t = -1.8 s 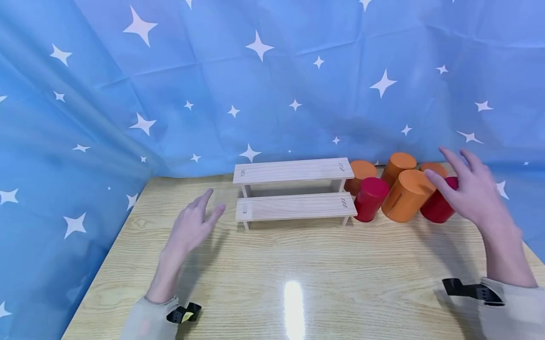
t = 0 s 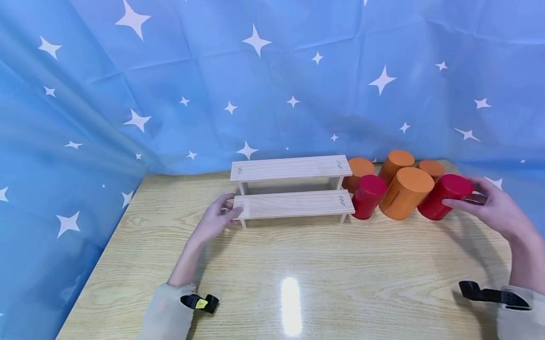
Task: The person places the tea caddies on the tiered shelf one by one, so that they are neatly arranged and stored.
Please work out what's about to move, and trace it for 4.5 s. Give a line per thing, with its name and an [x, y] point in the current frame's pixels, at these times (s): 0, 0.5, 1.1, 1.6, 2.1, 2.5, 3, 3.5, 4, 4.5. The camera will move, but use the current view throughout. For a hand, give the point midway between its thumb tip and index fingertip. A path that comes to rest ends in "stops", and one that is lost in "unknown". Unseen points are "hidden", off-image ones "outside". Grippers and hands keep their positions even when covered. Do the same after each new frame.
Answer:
red tea caddy: [445, 196] [446, 197] [462, 181] [476, 166] [439, 166] [404, 168] [356, 175] [314, 182] [281, 187] [260, 191]
right hand: [459, 190] [459, 192] [479, 173] [495, 159] [459, 159] [421, 163] [369, 169] [324, 175] [288, 179] [264, 184]

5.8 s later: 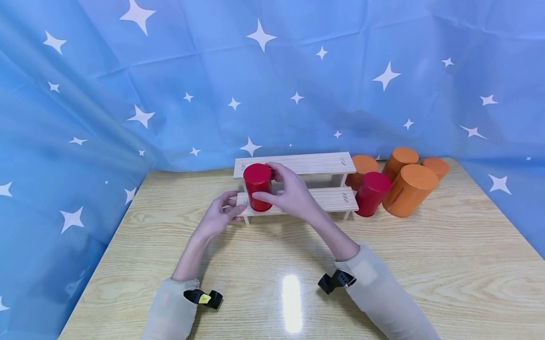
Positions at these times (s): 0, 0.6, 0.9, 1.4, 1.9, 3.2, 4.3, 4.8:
large orange tea caddy: [410, 191] [410, 191] [410, 191] [410, 191] [410, 191] [409, 191] [440, 169] [423, 169]
right hand: [264, 180] [292, 176] [313, 173] [349, 167] [396, 162] [422, 176] [460, 157] [445, 155]

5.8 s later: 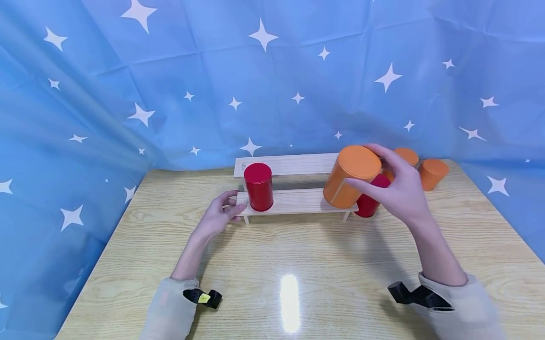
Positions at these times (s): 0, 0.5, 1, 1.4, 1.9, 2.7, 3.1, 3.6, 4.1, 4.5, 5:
large orange tea caddy: [352, 177] [317, 182] [303, 183] [298, 184] stops
right hand: [364, 165] [326, 169] [310, 169] [305, 170] [304, 171] [330, 158] [345, 153] [367, 158] [383, 168] [384, 177] [383, 183]

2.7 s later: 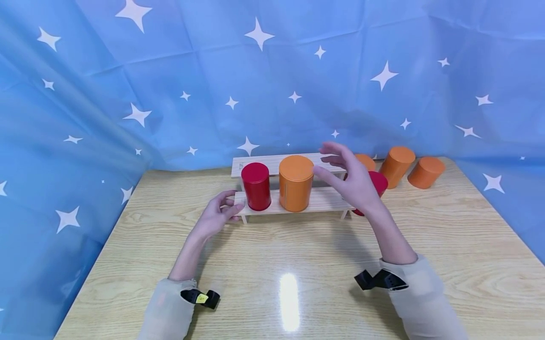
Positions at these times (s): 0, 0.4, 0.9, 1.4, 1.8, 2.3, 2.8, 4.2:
red tea caddy: [375, 188] [375, 188] [375, 188] [375, 188] [375, 188] [368, 192] [370, 191] [349, 182]
right hand: [327, 157] [342, 152] [363, 157] [380, 166] [380, 175] [380, 181] [380, 180] [360, 170]

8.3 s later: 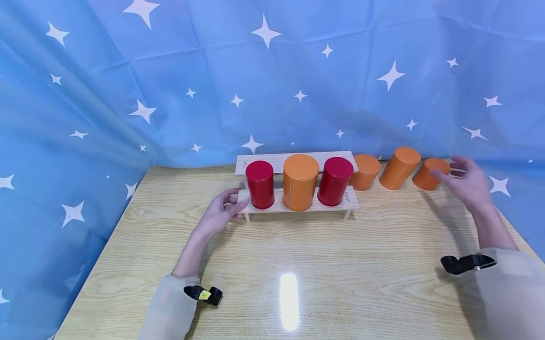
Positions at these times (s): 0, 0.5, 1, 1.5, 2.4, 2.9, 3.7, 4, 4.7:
small orange tea caddy: [431, 174] [431, 174] [439, 172] [451, 157] [408, 137] [365, 129] [302, 131] [282, 134] [259, 144]
right hand: [451, 163] [441, 169] [454, 166] [468, 152] [422, 130] [377, 122] [310, 123] [290, 126] [266, 138]

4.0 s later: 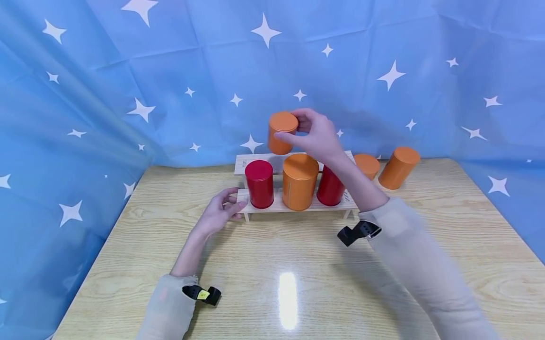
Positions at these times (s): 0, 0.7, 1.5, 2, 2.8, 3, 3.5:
small orange tea caddy: [282, 133] [259, 143] [258, 149] stops
right hand: [290, 125] [266, 137] [263, 147] [262, 146] [280, 122] [289, 125] [323, 135]

